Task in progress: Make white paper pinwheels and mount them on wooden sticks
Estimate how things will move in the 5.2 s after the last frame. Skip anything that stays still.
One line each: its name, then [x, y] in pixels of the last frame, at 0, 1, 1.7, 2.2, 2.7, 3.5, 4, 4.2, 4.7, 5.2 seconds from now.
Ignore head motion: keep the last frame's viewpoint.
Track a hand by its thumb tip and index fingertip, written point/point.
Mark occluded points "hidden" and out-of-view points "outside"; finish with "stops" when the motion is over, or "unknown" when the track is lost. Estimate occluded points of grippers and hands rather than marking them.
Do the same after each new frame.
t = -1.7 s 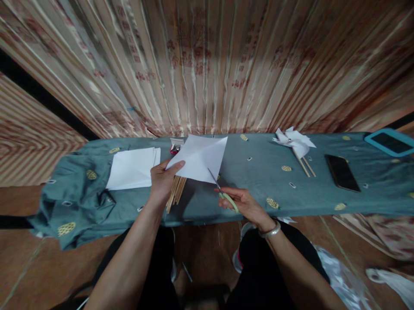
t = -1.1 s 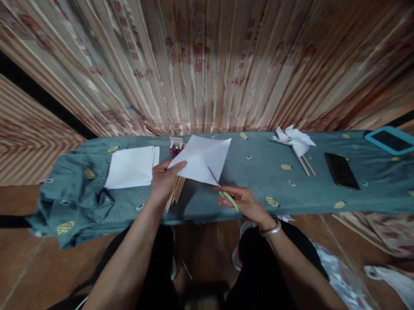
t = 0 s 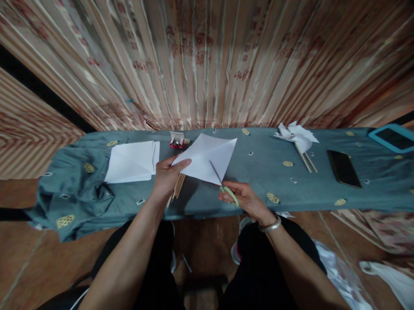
white creased paper square: [208, 157] [210, 157] [210, 157] [210, 156] [194, 146] [213, 175] [221, 158] [219, 156] [211, 155] [206, 152]
green-handled scissors: [224, 187] [225, 186] [226, 187] [227, 186] [235, 194] [241, 173] [242, 164] [243, 160] [236, 162] [233, 167]
left hand: [192, 160]/[188, 157] [196, 163]/[192, 159] [198, 163]/[194, 159] [197, 164]/[194, 160] [182, 157]/[177, 154] [205, 171]/[200, 161] [219, 171]/[210, 164] [216, 167]/[205, 161] [218, 169]/[213, 164] [212, 165]/[204, 156]
right hand: [221, 197]/[217, 187] [221, 195]/[219, 194] [222, 194]/[223, 196] [222, 194]/[221, 195] [234, 205]/[229, 199] [234, 177]/[235, 166] [232, 168]/[236, 158] [230, 166]/[235, 156] [223, 166]/[229, 157] [219, 171]/[223, 165]

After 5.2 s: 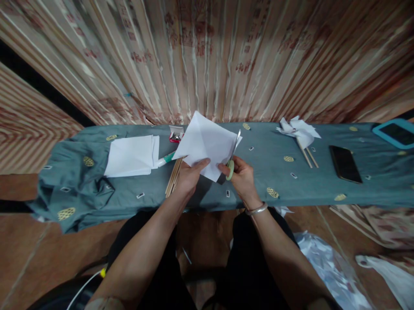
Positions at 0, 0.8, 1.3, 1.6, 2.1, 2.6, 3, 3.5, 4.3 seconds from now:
white creased paper square: [205, 146] [193, 140] [194, 139] [194, 139] [192, 139] [192, 138] [193, 138] [196, 140] [198, 141]
green-handled scissors: [232, 161] [213, 188] [212, 187] [212, 187] [211, 186] [211, 186] [211, 185] stops
left hand: [211, 159]/[203, 150] [200, 152]/[195, 150] [200, 153]/[196, 151] [200, 153]/[196, 150] [199, 152]/[195, 149] [198, 152]/[194, 148] [198, 152]/[193, 151] [202, 157]/[195, 150] [203, 158]/[198, 153]
right hand: [218, 165]/[222, 159] [206, 196]/[204, 193] [204, 195]/[202, 192] [204, 195]/[202, 191] [204, 196]/[202, 191] [203, 195]/[202, 191] [202, 195]/[203, 191] [202, 194]/[203, 188] [202, 192]/[203, 188]

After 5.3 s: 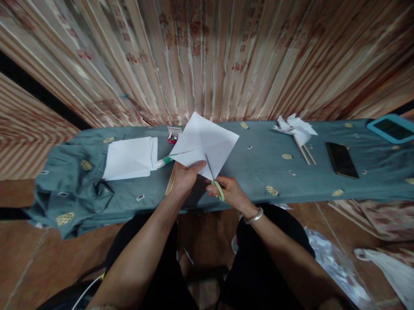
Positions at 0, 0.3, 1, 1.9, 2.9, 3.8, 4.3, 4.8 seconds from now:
white creased paper square: [202, 145] [203, 145] [204, 147] [204, 149] hidden [216, 152] [191, 139] [198, 141]
green-handled scissors: [215, 182] [215, 182] [216, 182] [217, 181] [253, 160] [245, 155] [225, 187] [222, 187]
right hand: [204, 188]/[206, 188] [204, 188]/[206, 189] [205, 187]/[209, 191] [205, 187]/[208, 189] [251, 163]/[241, 163] [232, 156]/[233, 158] [223, 195]/[216, 194] [217, 195]/[214, 195]

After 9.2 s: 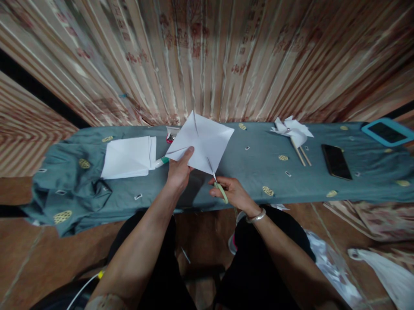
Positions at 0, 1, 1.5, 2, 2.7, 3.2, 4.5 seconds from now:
white creased paper square: [199, 144] [202, 147] [203, 148] [205, 149] [207, 151] [207, 150] [216, 176]
green-handled scissors: [217, 183] [217, 182] [218, 182] [219, 182] [220, 181] [220, 180] [247, 167]
left hand: [194, 149]/[188, 142] [197, 151]/[191, 144] [198, 153]/[193, 146] [200, 154]/[194, 146] [203, 156]/[195, 147] [203, 156]/[195, 148] [210, 176]/[208, 171]
right hand: [207, 193]/[208, 188] [207, 191]/[207, 187] [207, 190]/[209, 187] [208, 188]/[211, 189] [208, 187]/[214, 191] [208, 187]/[214, 191] [236, 173]/[235, 167]

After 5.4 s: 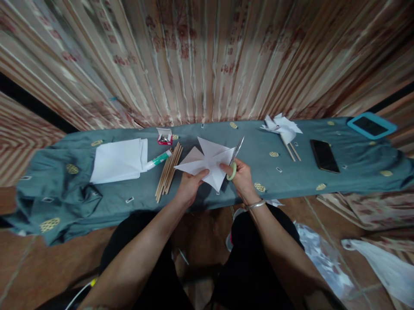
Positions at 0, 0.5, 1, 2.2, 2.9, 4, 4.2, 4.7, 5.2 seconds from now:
white creased paper square: [208, 162] [187, 141] [190, 132] [197, 136] [193, 136] [196, 138] [196, 138] [199, 140] [201, 141]
green-handled scissors: [234, 162] [219, 179] [213, 187] [214, 185] [213, 184] [214, 183] stops
left hand: [212, 169]/[206, 164] [194, 151]/[187, 147] [196, 144]/[188, 135] [203, 150]/[196, 145] [200, 149]/[190, 140] [201, 150]/[192, 141] [200, 151]/[194, 145] [202, 154]/[195, 150] [204, 156]/[198, 156]
right hand: [219, 164]/[221, 163] [210, 184]/[209, 180] [204, 193]/[202, 192] [206, 189]/[204, 193] [203, 194]/[202, 190] [202, 190]/[204, 191] [202, 190]/[204, 191] stops

